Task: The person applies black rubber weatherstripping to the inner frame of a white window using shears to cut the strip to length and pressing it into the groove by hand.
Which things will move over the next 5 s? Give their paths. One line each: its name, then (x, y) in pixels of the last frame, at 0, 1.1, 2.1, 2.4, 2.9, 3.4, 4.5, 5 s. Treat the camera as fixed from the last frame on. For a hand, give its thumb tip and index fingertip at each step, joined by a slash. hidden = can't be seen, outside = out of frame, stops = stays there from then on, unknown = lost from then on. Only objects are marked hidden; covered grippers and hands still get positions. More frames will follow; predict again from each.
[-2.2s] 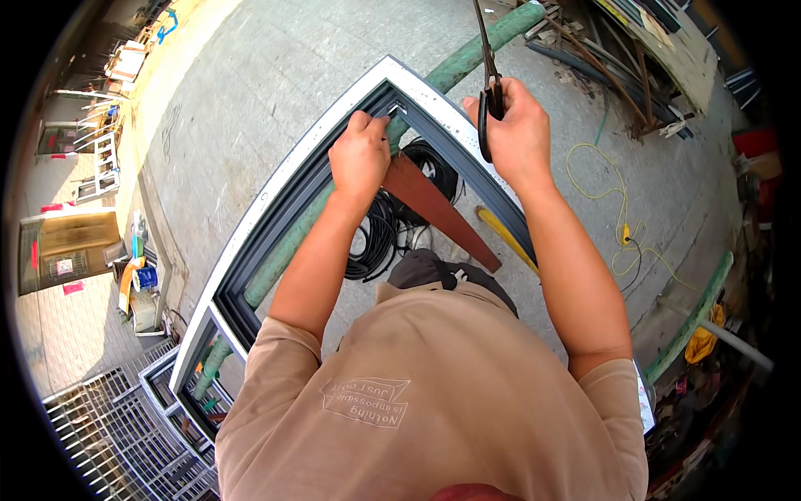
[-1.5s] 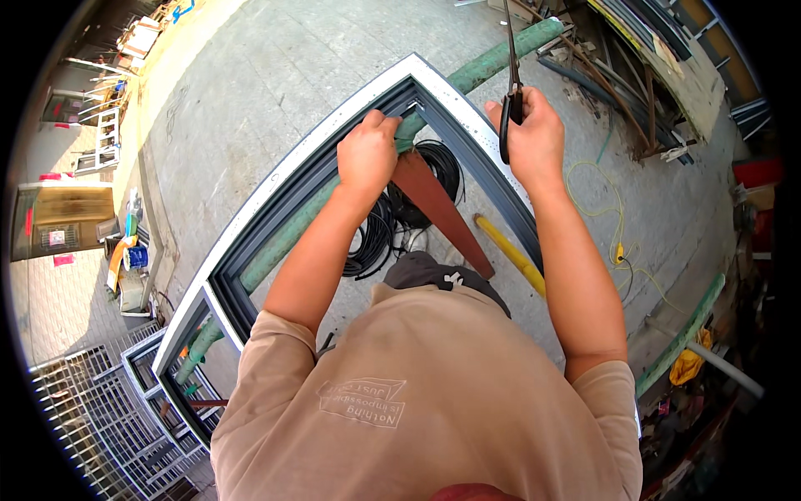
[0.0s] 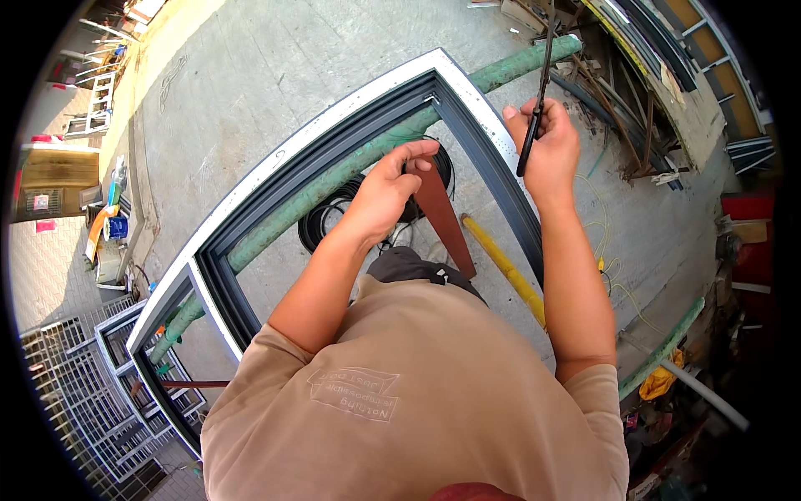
large black-handled shears: (542, 90) (467, 155) (575, 119) (581, 125) (576, 125) (570, 129) (450, 191) (449, 194)
black rubber weatherstrip: hidden hidden (468, 158) (469, 156) (469, 155) (438, 136) (433, 158) (433, 160)
left hand: (418, 182)/(431, 152) (440, 195)/(453, 159) (463, 123)/(465, 131) (460, 120)/(461, 129) (460, 123)/(460, 131) (433, 147)/(424, 148) (435, 170)/(431, 152) (434, 172)/(433, 154)
right hand: (509, 109)/(525, 112) (426, 194)/(448, 184) (533, 137)/(549, 141) (540, 138)/(553, 146) (535, 142)/(549, 148) (525, 147)/(544, 154) (422, 212)/(440, 221) (422, 214)/(438, 223)

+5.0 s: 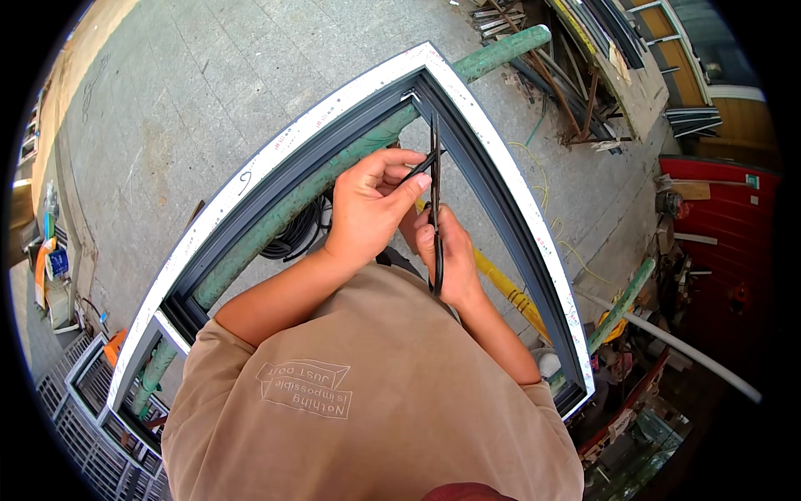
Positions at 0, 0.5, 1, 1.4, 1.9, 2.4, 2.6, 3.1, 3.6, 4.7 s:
large black-handled shears: (436, 200) (438, 203) (438, 204) (436, 206) (433, 208) (452, 197) (443, 196) (480, 123) (451, 120) (435, 115)
black rubber weatherstrip: (419, 168) (422, 171) (424, 170) (423, 173) (419, 175) (420, 162) (417, 158) (439, 202) (441, 198) (442, 181)
left hand: (422, 181)/(418, 161) (426, 183)/(421, 164) (427, 184)/(423, 166) (425, 186)/(422, 168) (425, 186)/(419, 168) (422, 174)/(420, 162) (417, 165)/(424, 160) (430, 118)/(425, 122) (434, 119)/(428, 128) (415, 113)/(422, 120)
right hand: (412, 225)/(424, 229) (412, 228)/(423, 230) (414, 228)/(426, 230) (410, 231)/(425, 235) (407, 233)/(423, 237) (415, 220)/(428, 219) (405, 228)/(419, 220) (469, 154)/(484, 147) (466, 154)/(474, 145) (449, 149)/(462, 140)

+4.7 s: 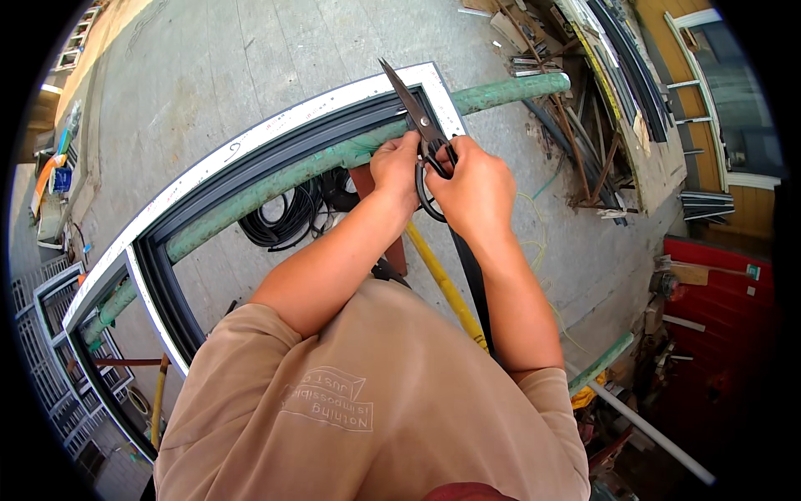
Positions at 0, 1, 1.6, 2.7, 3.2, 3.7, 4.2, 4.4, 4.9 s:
large black-handled shears: (428, 135) (440, 128) (435, 127) (431, 125) (434, 124) (438, 123) (432, 126) (432, 126) (443, 126)
black rubber weatherstrip: (423, 203) (428, 144) (424, 196) (412, 203) (410, 203) (411, 204) (409, 203) (402, 205) (411, 202)
left hand: (415, 132)/(421, 141) (418, 118)/(435, 133) (422, 130)/(425, 147) (399, 167)/(401, 121) (389, 168)/(390, 123) (389, 162)/(394, 119) (398, 165)/(403, 133) (362, 143)/(371, 127) (367, 147)/(373, 137)
right hand: (434, 170)/(449, 165) (438, 161)/(455, 151) (439, 163)/(452, 150) (437, 161)/(449, 150) (434, 160)/(449, 149) (438, 158)/(455, 148) (436, 162)/(450, 151) (438, 161)/(452, 150) (442, 159)/(457, 150)

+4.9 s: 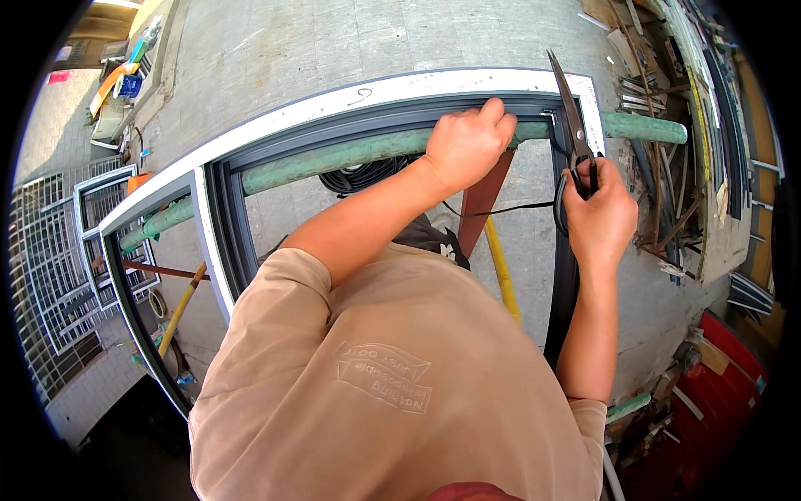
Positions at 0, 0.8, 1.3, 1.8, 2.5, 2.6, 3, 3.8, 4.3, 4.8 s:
large black-handled shears: (578, 143) (583, 139) (585, 135) (579, 140) (580, 140) (580, 139) (579, 137) (571, 133) (570, 142) (555, 132)
black rubber weatherstrip: (526, 207) (516, 208) (516, 209) (523, 206) (524, 209) (525, 208) (523, 204) (520, 205) (518, 205) (525, 186)
left hand: (494, 135)/(503, 127) (372, 154)/(380, 138) (304, 171)/(276, 150) (297, 175)/(275, 151) (311, 152)/(307, 145) (312, 150)/(308, 145) (322, 148)/(321, 144) (483, 161)/(496, 141) (513, 159)/(535, 141) (508, 151)/(523, 138)
right hand: (569, 175)/(585, 172) (576, 172)/(590, 170) (578, 169)/(593, 167) (568, 172)/(586, 168) (568, 173)/(586, 170) (568, 172)/(585, 170) (570, 170)/(587, 166) (566, 169)/(582, 165) (564, 176)/(579, 171) (552, 166)/(569, 164)

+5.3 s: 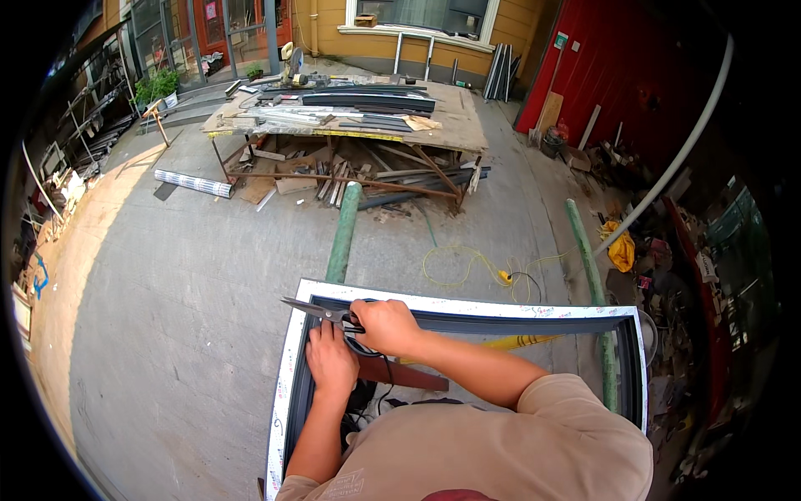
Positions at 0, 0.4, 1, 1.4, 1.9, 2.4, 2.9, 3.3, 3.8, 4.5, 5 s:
large black-handled shears: (335, 317) (384, 352) (458, 359) (527, 319) (525, 224) (472, 250) (472, 277) (478, 276) (477, 282) stops
black rubber weatherstrip: (367, 353) (360, 345) (408, 352) (497, 365) (467, 271) (455, 311) (445, 332) (441, 336) (443, 337) stops
left hand: (346, 348)/(338, 327) (346, 348)/(333, 317) (337, 351)/(327, 318) (330, 342)/(329, 313) (329, 338)/(331, 309) (326, 346)/(325, 315) (331, 342)/(327, 316) (348, 320)/(353, 334) (339, 320)/(349, 331) (340, 320)/(343, 329) (330, 320)/(340, 326)
right hand: (361, 333)/(361, 320) (395, 372)/(403, 361) (462, 382)/(465, 364) (531, 341)/(536, 325) (537, 243)/(521, 234) (489, 281)/(479, 277) (488, 305)/(482, 295) (491, 305)/(484, 294) (491, 310)/(486, 298) stops

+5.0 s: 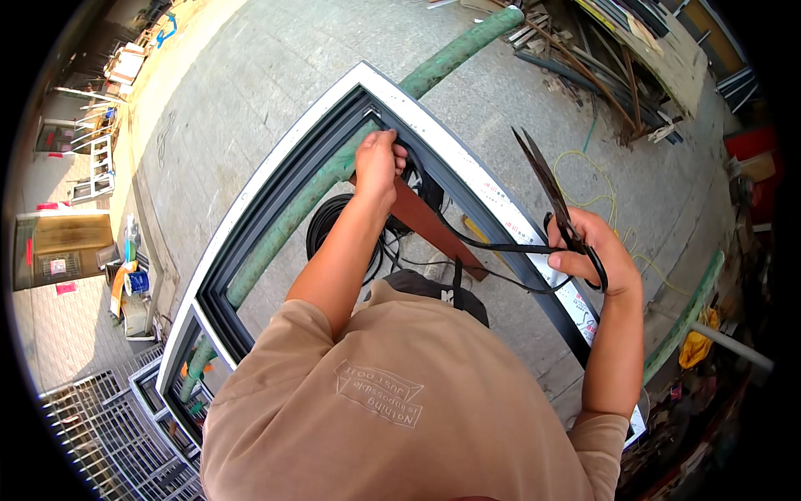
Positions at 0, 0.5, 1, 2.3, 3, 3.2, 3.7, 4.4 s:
large black-handled shears: (562, 218) (561, 218) (560, 218) (556, 219) (546, 205) (543, 201) (505, 167) (501, 161)
black rubber weatherstrip: (478, 243) (477, 243) (477, 242) (471, 241) (498, 242) (491, 238) (435, 199) (435, 197)
left hand: (390, 128)/(396, 140) (382, 125)/(390, 139) (381, 130)/(392, 143) (358, 152)/(364, 118) (420, 174)/(424, 188) (415, 163)/(418, 176) (388, 128)/(389, 141) (389, 131)/(388, 149)
right hand: (547, 265)/(555, 245) (547, 267)/(555, 247) (546, 265)/(553, 247) (542, 264)/(549, 246) (533, 250)/(539, 238) (530, 245)/(536, 234) (492, 206)/(497, 196) (480, 199)/(495, 191)

